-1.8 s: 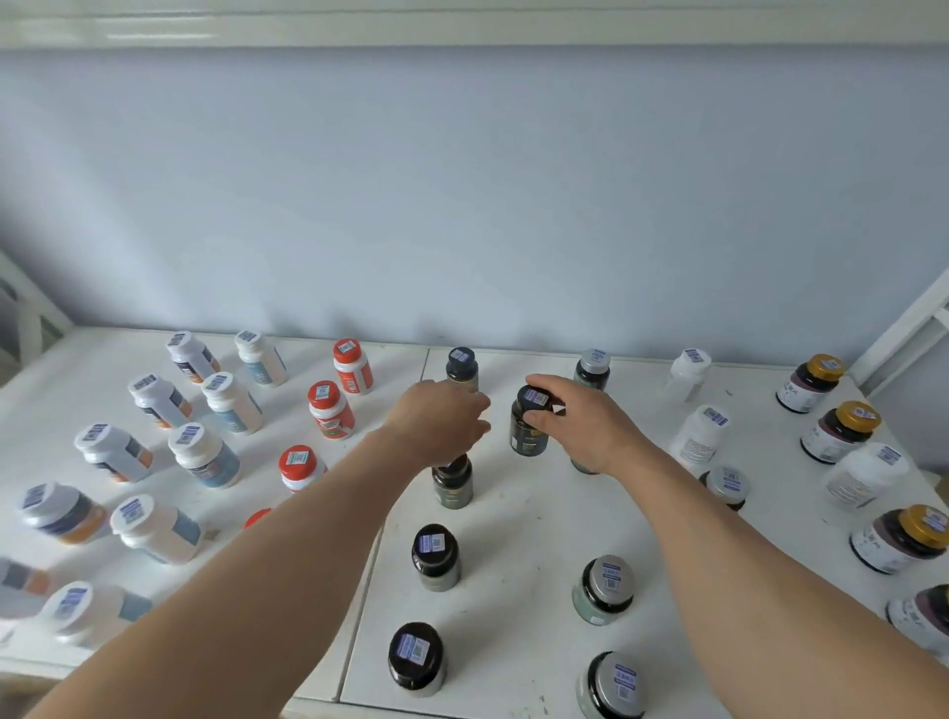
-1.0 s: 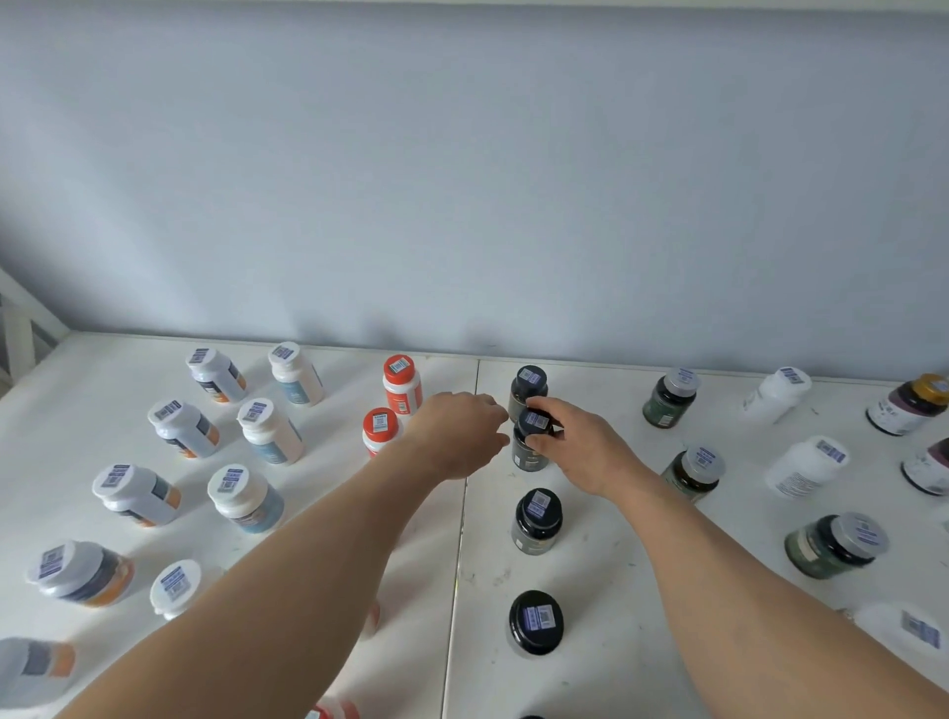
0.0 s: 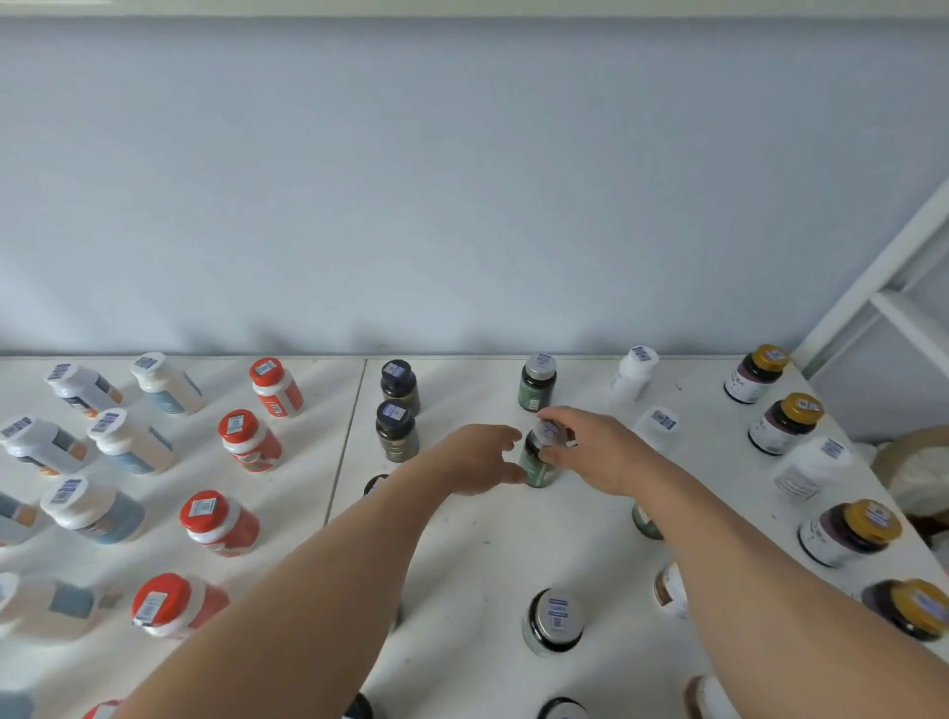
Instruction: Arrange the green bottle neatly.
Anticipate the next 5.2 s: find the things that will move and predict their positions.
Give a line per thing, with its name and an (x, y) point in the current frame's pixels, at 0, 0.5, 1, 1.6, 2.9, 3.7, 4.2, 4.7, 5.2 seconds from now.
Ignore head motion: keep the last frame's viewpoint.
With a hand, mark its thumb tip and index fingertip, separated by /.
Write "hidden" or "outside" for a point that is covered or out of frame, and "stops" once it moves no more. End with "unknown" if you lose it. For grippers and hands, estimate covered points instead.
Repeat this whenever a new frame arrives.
left hand: (526, 475)/(517, 433) (538, 455)/(544, 441) (529, 463)/(525, 438) (513, 431)/(512, 400) (536, 382)/(541, 379) (521, 392)/(511, 370) (517, 383)/(507, 376) (547, 470)/(538, 453) (700, 675)/(668, 624)
right hand: (540, 451)/(538, 413) (533, 429)/(546, 416) (528, 437)/(539, 412) (525, 450)/(545, 411) (541, 349)/(541, 355) (532, 385)/(525, 361) (553, 378)/(545, 377) (596, 480)/(582, 466) (803, 685)/(775, 621)

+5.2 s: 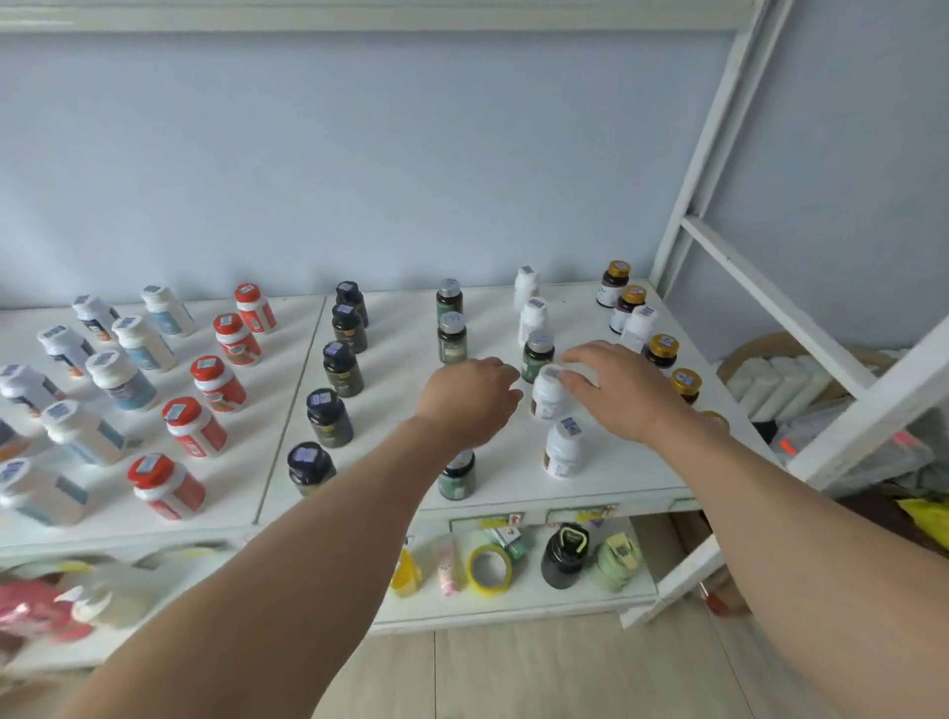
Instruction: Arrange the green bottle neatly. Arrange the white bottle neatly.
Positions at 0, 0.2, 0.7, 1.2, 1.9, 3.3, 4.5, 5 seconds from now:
white bottle with white cap: (549, 391) (549, 391) (549, 391) (549, 391) (549, 391) (549, 391) (558, 382) (564, 369)
left hand: (517, 382)/(508, 374) (549, 455)/(536, 443) (570, 512)/(531, 469) (558, 516)/(527, 481) (555, 476)/(528, 443) (568, 441)/(554, 425) (545, 389)/(533, 367) (561, 368)/(562, 366)
right hand: (563, 368)/(561, 354) (618, 438)/(615, 413) (603, 516)/(609, 474) (615, 509)/(612, 478) (572, 444)/(574, 396) (573, 415)/(571, 389) (555, 375)/(546, 350) (555, 342)/(548, 330)

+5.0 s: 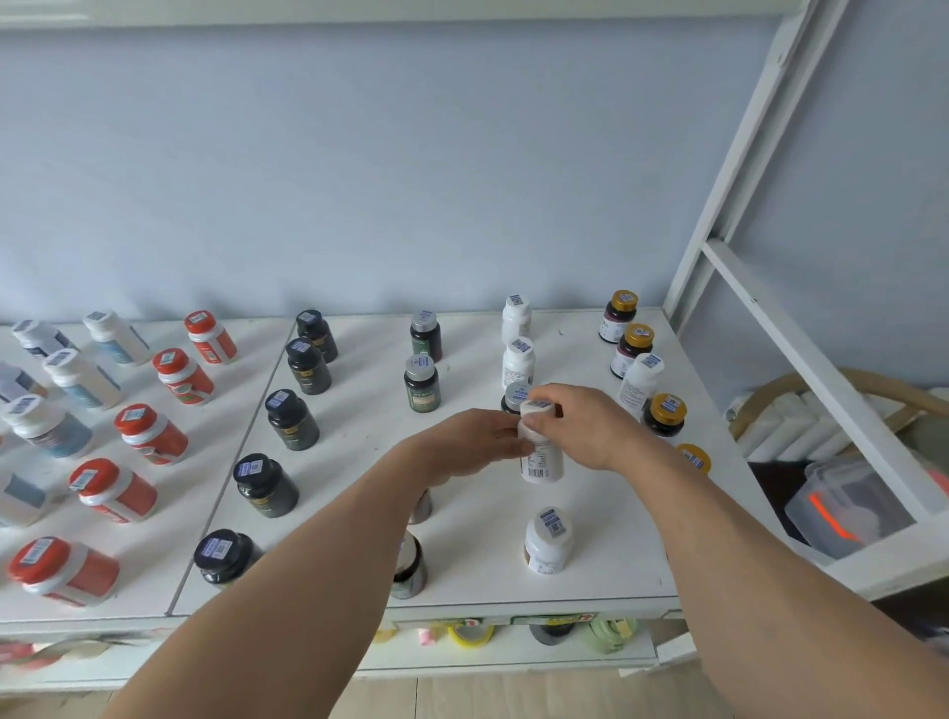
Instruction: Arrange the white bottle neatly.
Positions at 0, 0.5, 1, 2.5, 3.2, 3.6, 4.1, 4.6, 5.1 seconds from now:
green bottle with silver cap: (516, 397) (516, 397) (516, 397) (516, 386) (447, 417) (417, 427) (419, 437) stops
white bottle with white cap: (540, 442) (537, 450) (538, 462) stops
left hand: (534, 443)/(538, 436) (529, 455)/(531, 447) (516, 454)/(520, 422) (506, 394)/(504, 385) (411, 391)/(415, 384) (384, 397)/(387, 392) (435, 364)/(432, 363) (505, 370)/(495, 348) (517, 359)/(518, 358)
right hand: (528, 412)/(525, 390) (533, 426)/(527, 399) (537, 450)/(531, 411) (513, 361)/(513, 355) (435, 409)/(436, 382) (404, 423)/(409, 390) (468, 366)/(477, 340) (517, 362)/(512, 328) (517, 335)/(523, 323)

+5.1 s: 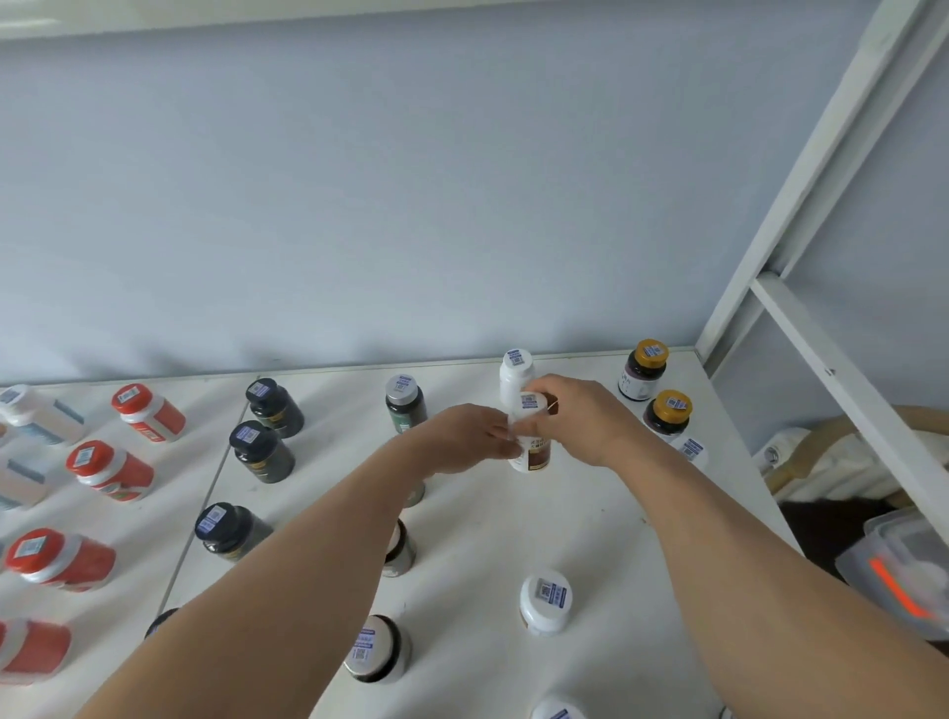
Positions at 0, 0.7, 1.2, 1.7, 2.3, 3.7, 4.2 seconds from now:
left hand: (517, 448)/(518, 444) (506, 446)/(507, 425) (498, 431)/(497, 400) (499, 385)/(487, 358) (506, 371)/(515, 364) (487, 378)/(481, 371) (502, 386)/(495, 374)
right hand: (515, 423)/(524, 401) (509, 427)/(517, 402) (518, 423)/(526, 380) (510, 373)/(508, 344) (502, 336)/(509, 325) (509, 373)/(518, 337) (534, 390)/(531, 369)

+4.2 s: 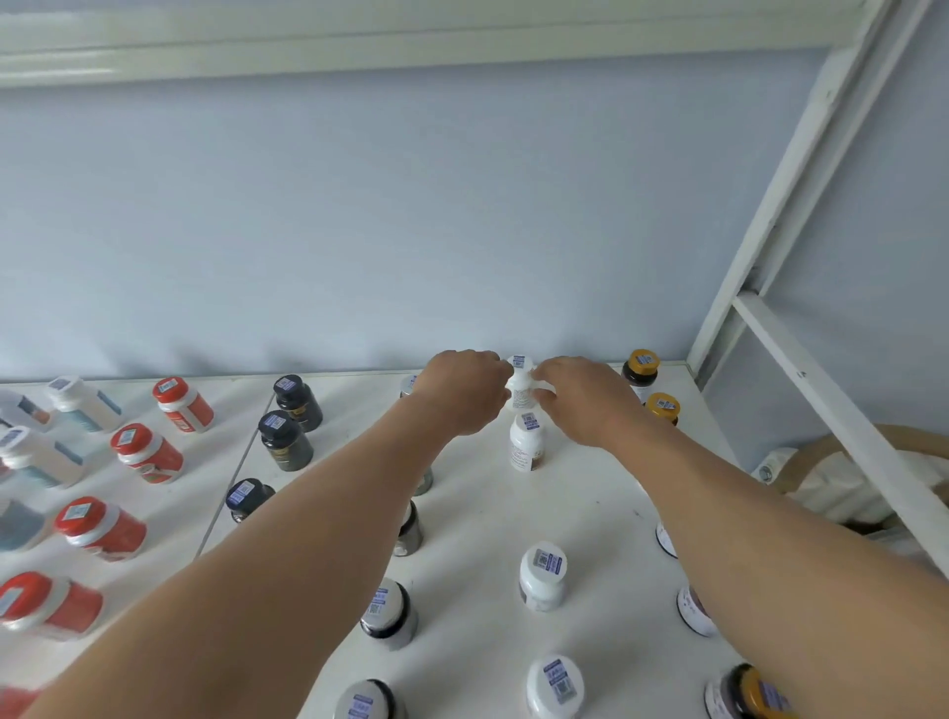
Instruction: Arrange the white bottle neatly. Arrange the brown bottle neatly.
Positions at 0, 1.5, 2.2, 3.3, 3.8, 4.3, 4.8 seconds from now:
brown bottle with gold cap: hidden (745, 689) (745, 689) outside (771, 704) (753, 705) (750, 703)
brown bottle with gold cap: (746, 695) (746, 695) (746, 695) (746, 695) (746, 695) (746, 695) (648, 530)
left hand: (507, 380)/(501, 371) outside/(678, 682) outside/(677, 679) outside/(755, 705) outside/(734, 687) (728, 714)/(699, 653) (708, 629)/(671, 569)
right hand: (535, 384)/(533, 368) outside/(786, 712) outside/(788, 718) outside/(791, 687) outside/(780, 668) outside/(752, 648) (743, 609)/(730, 539)

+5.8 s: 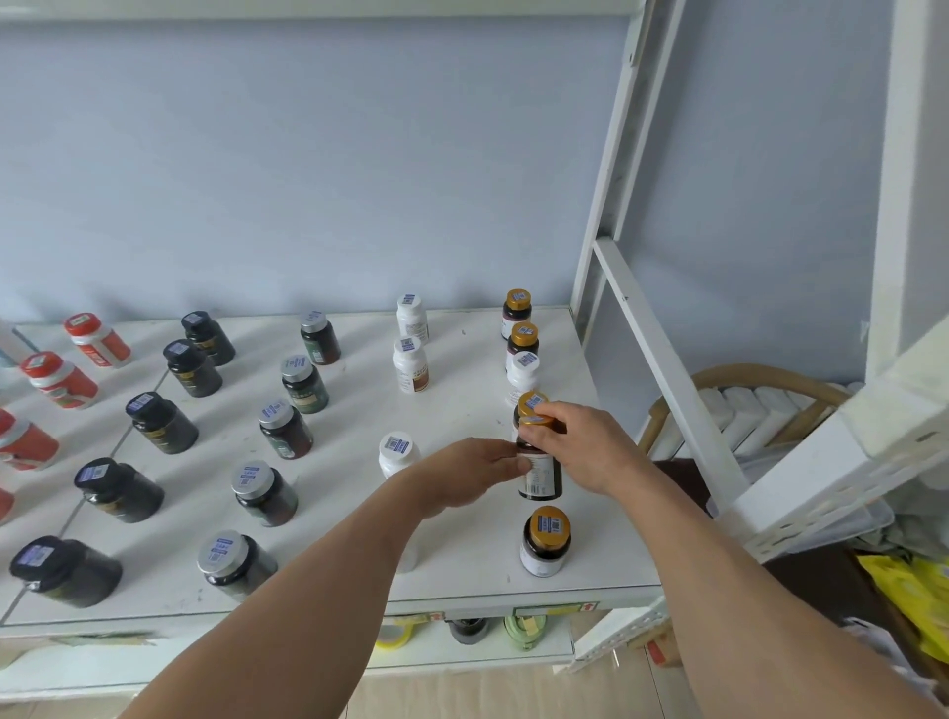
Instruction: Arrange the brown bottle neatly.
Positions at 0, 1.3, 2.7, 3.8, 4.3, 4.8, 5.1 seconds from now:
white bottle with white cap: (522, 374) (522, 374) (522, 374) (521, 371) (519, 351) (516, 347) (510, 351)
left hand: (530, 457)/(526, 448) (511, 423)/(502, 399) (518, 403)/(516, 395) (503, 376)/(499, 361) (509, 353)/(511, 347) (507, 349)/(508, 343) (496, 357)/(492, 342)
right hand: (523, 423)/(528, 413) (521, 411)/(528, 381) (521, 382)/(526, 355) (513, 360)/(521, 337) (511, 319)/(514, 321) (505, 321)/(513, 307) (506, 328)/(509, 305)

